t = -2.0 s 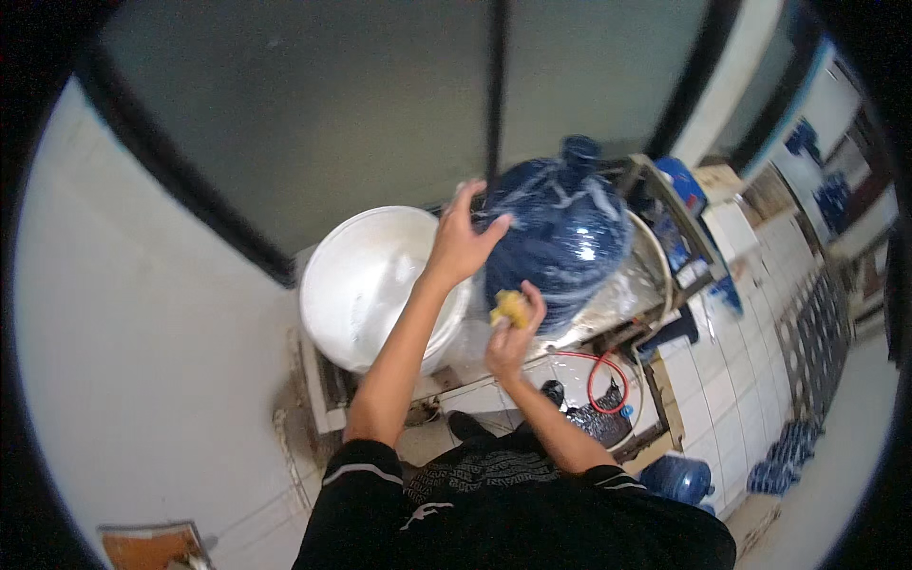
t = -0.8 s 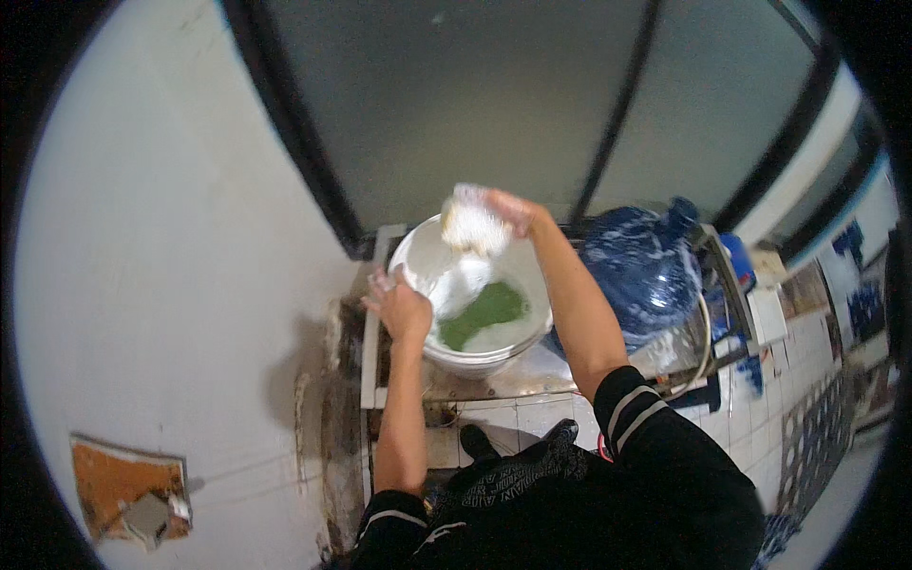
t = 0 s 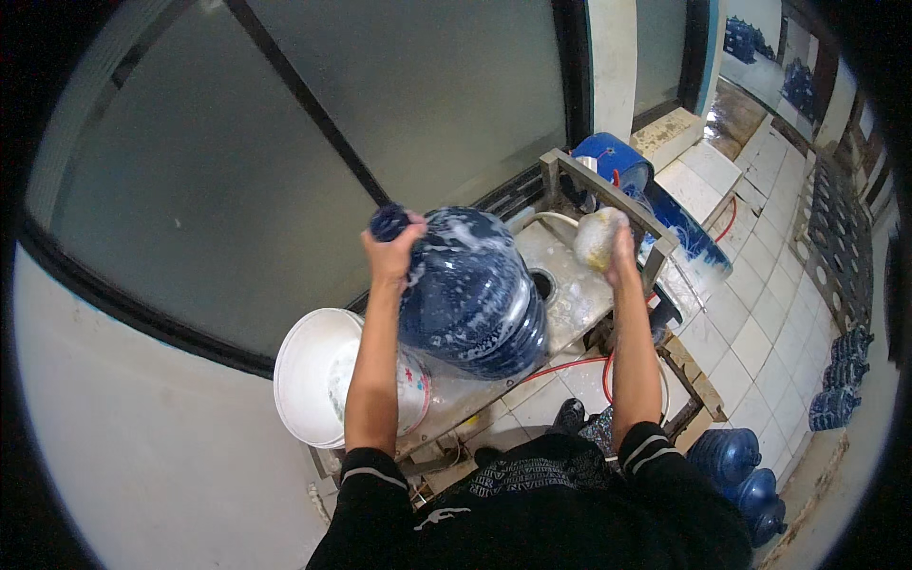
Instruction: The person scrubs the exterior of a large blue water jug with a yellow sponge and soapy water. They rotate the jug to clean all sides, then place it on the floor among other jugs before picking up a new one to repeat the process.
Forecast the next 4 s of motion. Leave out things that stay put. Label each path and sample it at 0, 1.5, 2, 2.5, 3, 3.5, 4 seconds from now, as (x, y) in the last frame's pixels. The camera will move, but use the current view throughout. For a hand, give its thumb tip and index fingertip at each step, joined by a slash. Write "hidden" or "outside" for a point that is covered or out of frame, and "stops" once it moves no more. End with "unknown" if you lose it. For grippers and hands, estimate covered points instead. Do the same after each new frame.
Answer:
yellow sponge: (598, 238) (507, 232) (545, 257) (561, 255) (575, 254) (579, 267) (592, 337)
large blue water jug: (467, 292) (446, 304) (445, 311) (463, 309) (493, 324) (468, 339) (470, 316)
left hand: (421, 224)/(414, 218) (341, 287)/(339, 286) (332, 300)/(333, 299) (342, 292)/(341, 290) (367, 287)/(369, 283) (343, 301)/(349, 300) (348, 284)/(356, 288)
right hand: (623, 212)/(596, 214) (512, 236)/(513, 235) (541, 265)/(547, 250) (573, 307)/(562, 310) (579, 254)/(568, 262) (594, 267)/(579, 259) (598, 328)/(586, 322)

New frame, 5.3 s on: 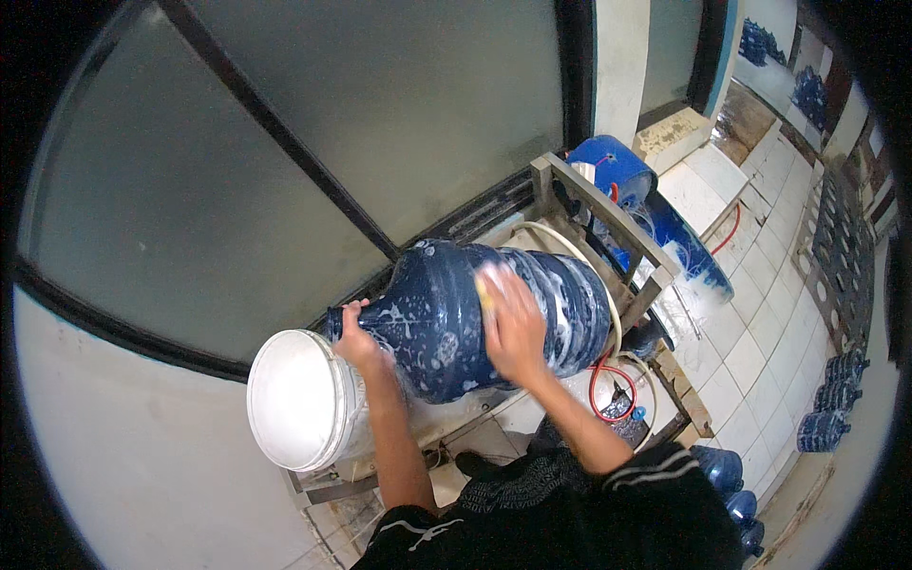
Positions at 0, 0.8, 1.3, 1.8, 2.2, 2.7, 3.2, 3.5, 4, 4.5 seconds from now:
yellow sponge: (487, 294) (425, 338) (400, 305) (501, 230) (534, 264) (572, 302) (614, 334) (589, 275) hidden hidden
large blue water jug: (482, 319) (482, 301) (480, 298) (479, 302) (478, 301) (475, 312) (493, 322) (480, 345) (481, 356) (488, 364)
left hand: (357, 301)/(354, 301) (377, 282)/(375, 282) (379, 284)/(374, 284) (372, 299)/(376, 300) (357, 313)/(363, 311) (347, 339)/(350, 336) (352, 347)/(361, 341) (344, 373)/(350, 366) (343, 359)/(349, 360) (359, 356)/(369, 354)
right hand: (491, 305)/(486, 274) (449, 346)/(423, 313) (420, 332)/(409, 299) (489, 246)/(508, 235) (521, 283)/(534, 260) (562, 311)/(575, 291) (607, 335)/(608, 333) (595, 290)/(583, 274) (608, 337)/(588, 333) (594, 341)/(579, 338)

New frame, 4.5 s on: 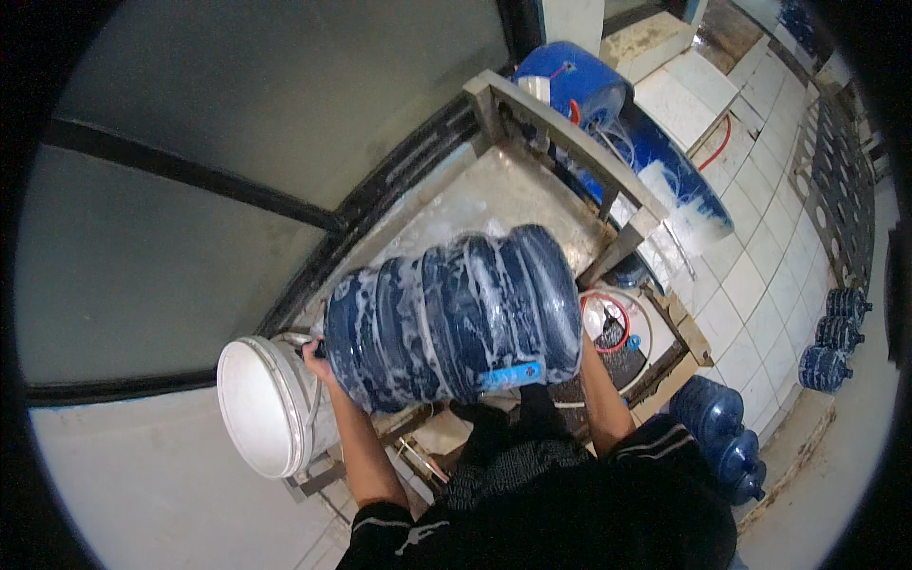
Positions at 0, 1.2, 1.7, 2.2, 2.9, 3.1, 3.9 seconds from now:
yellow sponge: hidden hidden (599, 328) (528, 189) (402, 272) (410, 311) (349, 302)
large blue water jug: (450, 322) (464, 335) (479, 275) (468, 271) (454, 284) (453, 284) (327, 343)
left hand: (312, 342)/(323, 336) (327, 312)/(334, 312) (316, 304)/(321, 296) (311, 304)/(313, 299) (312, 321)/(313, 318) (310, 316)/(313, 312) (292, 275)/(279, 275)
right hand: (567, 288)/(551, 282) (572, 288)/(555, 286) (602, 322)/(592, 321) (523, 194)/(533, 194) (409, 301)/(393, 270) (405, 354)/(378, 332) (371, 325)/(350, 292)

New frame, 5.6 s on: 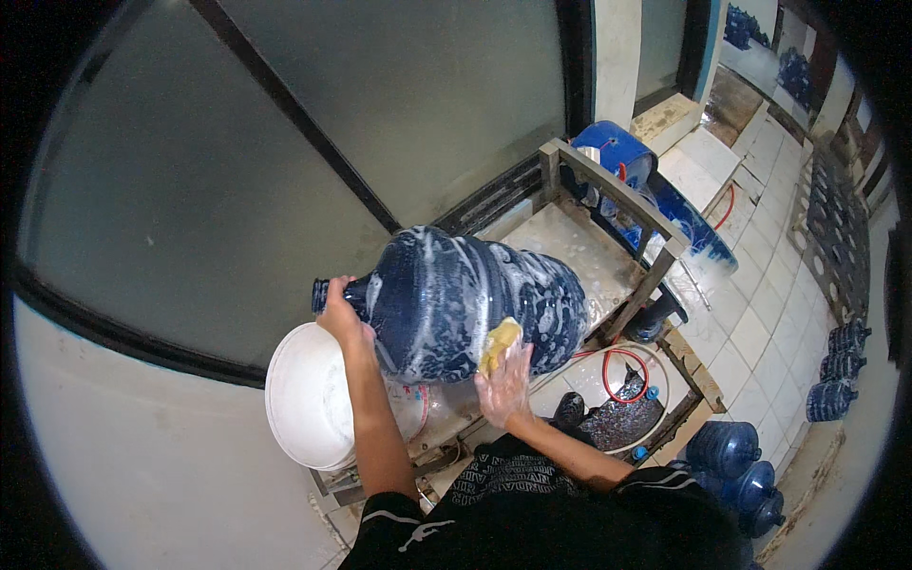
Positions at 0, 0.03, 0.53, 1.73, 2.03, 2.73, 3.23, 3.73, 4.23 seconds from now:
yellow sponge: (500, 343) (494, 344) (530, 345) (566, 380) (549, 348) (487, 238) (506, 259) (527, 283) (413, 231)
large blue water jug: (467, 305) (462, 307) (463, 307) (454, 338) (463, 338) (441, 325) (454, 322) (438, 324) (440, 330)
left hand: (342, 279)/(345, 277) (338, 283)/(341, 281) (326, 290)/(330, 289) (305, 326)/(306, 323) (315, 320)/(316, 314) (448, 256)/(431, 247) (459, 282)/(430, 242) (459, 283)/(439, 258) (443, 272)/(362, 239)
right hand: (480, 373)/(498, 339) (483, 358)/(501, 326) (525, 334)/(543, 312) (565, 336)/(551, 332) (543, 329)/(532, 327) (483, 247)/(473, 222) (403, 334)/(392, 313) (491, 313)/(477, 292) (406, 233)/(387, 242)

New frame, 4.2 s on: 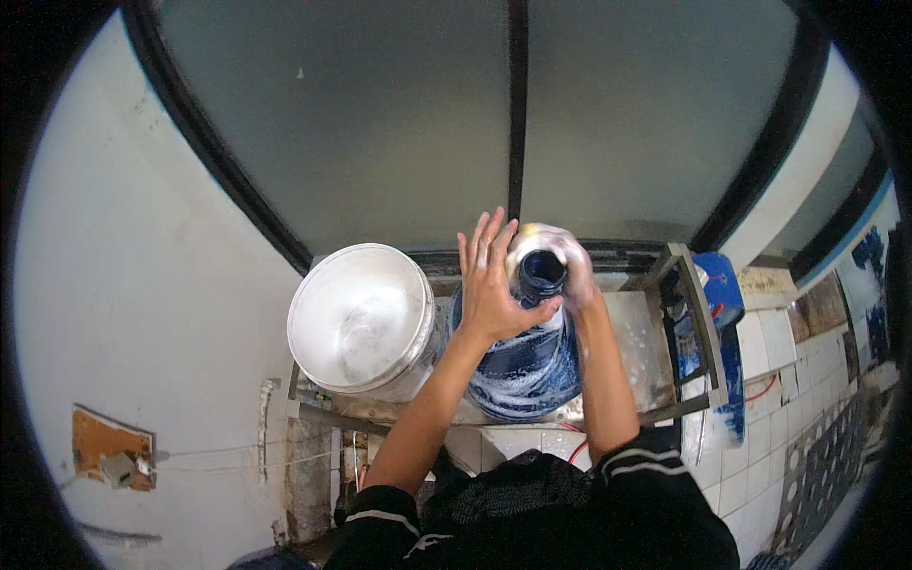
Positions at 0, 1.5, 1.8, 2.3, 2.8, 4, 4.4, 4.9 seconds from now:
yellow sponge: (530, 237) (376, 316) (376, 316) hidden hidden hidden hidden hidden
large blue water jug: (520, 342) (523, 343) (568, 412) outside outside (807, 535) (810, 544) (786, 546)
left hand: (560, 298)/(514, 222) (332, 366)/(318, 333) (456, 403)/(458, 364) (647, 539)/(663, 513) (705, 564)/(719, 546) unknown
right hand: (549, 243)/(525, 237) (547, 280)/(588, 271) (601, 395)/(639, 389) outside outside (793, 567)/outside unknown

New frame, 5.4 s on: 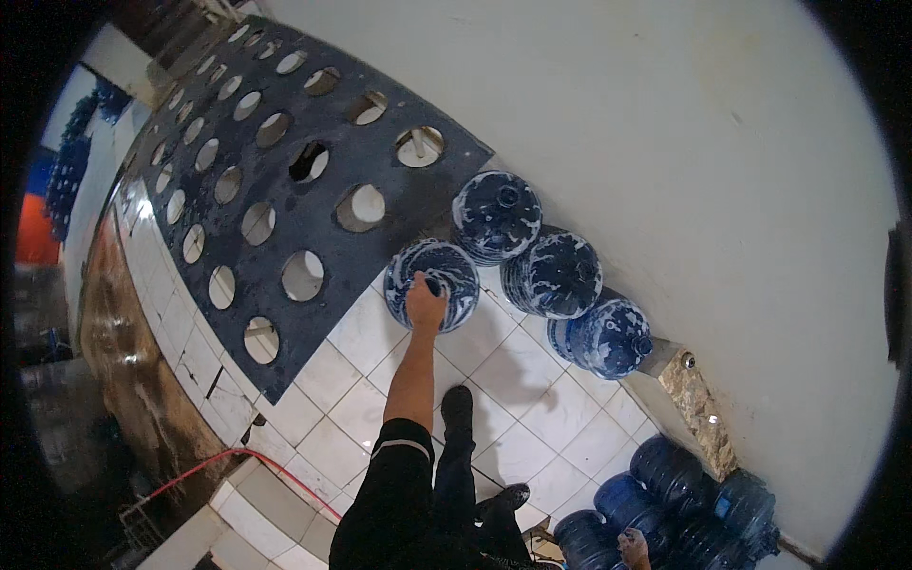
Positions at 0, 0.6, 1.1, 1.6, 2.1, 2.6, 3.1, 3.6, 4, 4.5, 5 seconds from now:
large blue water jug: (586, 539) (586, 539) (586, 539) (586, 539) (583, 546) (580, 541) outside outside outside outside outside
left hand: (444, 291)/(420, 274) (451, 317)/(420, 290) (574, 463)/(579, 438) outside/(624, 563) outside/(603, 567) (588, 569)/(597, 568) outside outside unknown
right hand: (618, 534)/(625, 528) (583, 555)/(589, 550) outside outside outside outside outside outside outside outside outside

